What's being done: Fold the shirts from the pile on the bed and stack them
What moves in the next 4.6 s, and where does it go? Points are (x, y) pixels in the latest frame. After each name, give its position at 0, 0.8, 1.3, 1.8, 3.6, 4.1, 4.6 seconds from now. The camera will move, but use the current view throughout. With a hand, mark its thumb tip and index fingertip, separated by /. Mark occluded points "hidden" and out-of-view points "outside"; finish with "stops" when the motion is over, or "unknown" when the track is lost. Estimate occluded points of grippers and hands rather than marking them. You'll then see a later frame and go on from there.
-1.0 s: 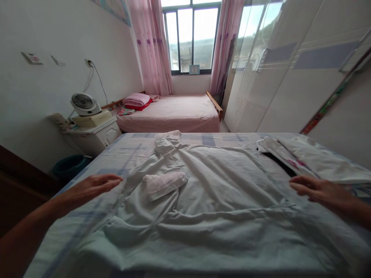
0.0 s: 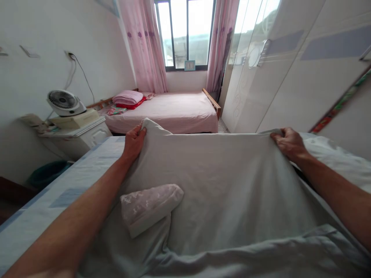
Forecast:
pale green shirt with lace sleeves: (214, 202) (207, 203) (201, 191) (199, 197) (213, 202) (211, 217) (213, 218)
left hand: (147, 129)/(150, 124) (112, 197)/(119, 185) (86, 239)/(89, 247) (84, 233)/(95, 215) (128, 268)/(137, 231) outside outside
right hand: (271, 133)/(274, 132) (249, 182)/(243, 169) (237, 189)/(233, 177) (244, 188)/(236, 178) unknown

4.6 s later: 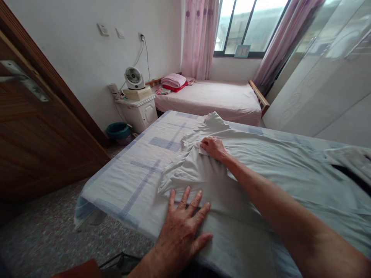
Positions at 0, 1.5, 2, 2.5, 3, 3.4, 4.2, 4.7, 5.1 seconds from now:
pale green shirt with lace sleeves: (252, 189) (255, 175) (261, 178) (260, 176) (264, 176) (259, 173) (252, 178) (261, 176) (268, 179)
left hand: (211, 238)/(213, 206) (190, 133)/(186, 136) (202, 125)/(197, 130) (207, 124)/(204, 127) (208, 130)/(212, 130) (206, 191)/(214, 187) (224, 218)/(230, 197) (222, 214)/(227, 197) (201, 215)/(206, 210)
right hand: (202, 142)/(202, 144) (223, 174)/(217, 175) (222, 175)/(217, 175) (221, 176)/(217, 176) (222, 176)/(218, 176) (224, 172)/(218, 171) (222, 140)/(214, 138) (283, 216)/(265, 211) (288, 206)/(267, 202)

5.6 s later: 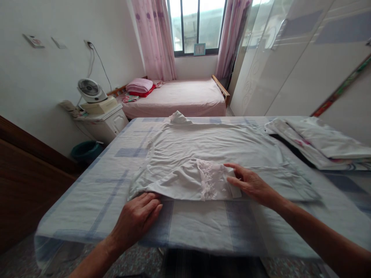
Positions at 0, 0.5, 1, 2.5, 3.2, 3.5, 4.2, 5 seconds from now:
pale green shirt with lace sleeves: (219, 158) (220, 158) (220, 158) (223, 155) (215, 156) (216, 158) (211, 161) (212, 161)
left hand: (159, 206)/(162, 208) (159, 208)/(160, 205) (159, 186)/(163, 183) (153, 186)/(152, 185) (175, 195)/(178, 177) (178, 176)/(181, 166) (180, 153)/(178, 148) (179, 153)/(179, 147)
right hand: (229, 175)/(223, 167) (234, 177)/(226, 169) (230, 164)/(225, 158) (190, 162)/(187, 153) (212, 180)/(210, 164) (250, 163)/(246, 152) (296, 162)/(293, 165) (298, 165)/(287, 165)

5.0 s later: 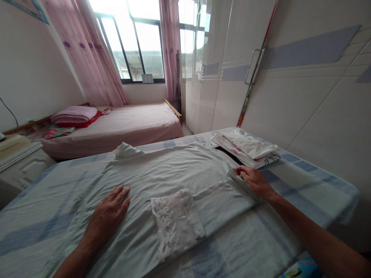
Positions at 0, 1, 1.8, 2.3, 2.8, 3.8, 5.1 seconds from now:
pale green shirt with lace sleeves: (171, 195) (170, 193) (170, 195) (172, 194) (172, 193) (173, 193) (177, 208)
left hand: (128, 199)/(129, 189) (128, 200)/(129, 190) (128, 200)/(129, 189) (128, 200)/(130, 189) (128, 200)/(130, 188) (113, 159)/(111, 161) (102, 213)/(103, 199)
right hand: (239, 173)/(233, 173) (235, 171)/(238, 175) (238, 171)/(237, 166) (208, 142)/(205, 141) (198, 138)/(197, 139) (200, 139)/(200, 140) (218, 170)/(210, 167)

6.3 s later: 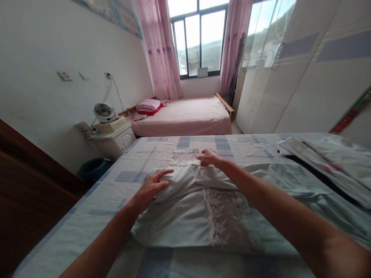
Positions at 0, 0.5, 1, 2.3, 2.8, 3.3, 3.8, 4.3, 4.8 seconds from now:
pale green shirt with lace sleeves: (223, 202) (222, 208) (232, 210) (232, 206) (238, 208) (227, 207) (227, 204) (228, 207) (224, 207)
left hand: (172, 183)/(175, 172) (164, 193)/(174, 177) (175, 194)/(181, 186) (187, 181)/(185, 178) (203, 198)/(203, 199) (215, 202)/(214, 194) (215, 205)/(220, 208) (221, 214)/(227, 210) (215, 186)/(216, 177)
right hand: (194, 160)/(197, 155) (209, 159)/(205, 148) (225, 203)/(217, 186) (279, 193)/(272, 185) (266, 191)/(261, 192) (273, 197)/(262, 192) (282, 194)/(272, 191) (318, 198)/(307, 200) (290, 170)/(290, 167)

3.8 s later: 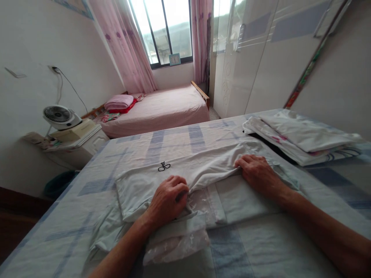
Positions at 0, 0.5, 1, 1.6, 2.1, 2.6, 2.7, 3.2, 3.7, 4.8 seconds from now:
pale green shirt with lace sleeves: (197, 189) (199, 192) (198, 192) (201, 190) (203, 191) (200, 186) (198, 193) (196, 202) (194, 191) (197, 197)
left hand: (184, 194)/(190, 195) (190, 201)/(196, 195) (186, 175)/(188, 166) (193, 190)/(191, 168) (194, 185)/(192, 169) (137, 183)/(137, 173) (138, 196)/(144, 182) (140, 243)/(166, 219) (152, 188)/(158, 185) (141, 196)/(146, 182)
right hand: (243, 168)/(236, 168) (269, 165)/(262, 169) (250, 146)/(251, 144) (248, 147)/(248, 145) (246, 146)/(241, 138) (231, 154)/(231, 146) (224, 168)/(220, 159) (191, 256)/(184, 264) (183, 157)/(187, 152) (182, 207)/(186, 207)

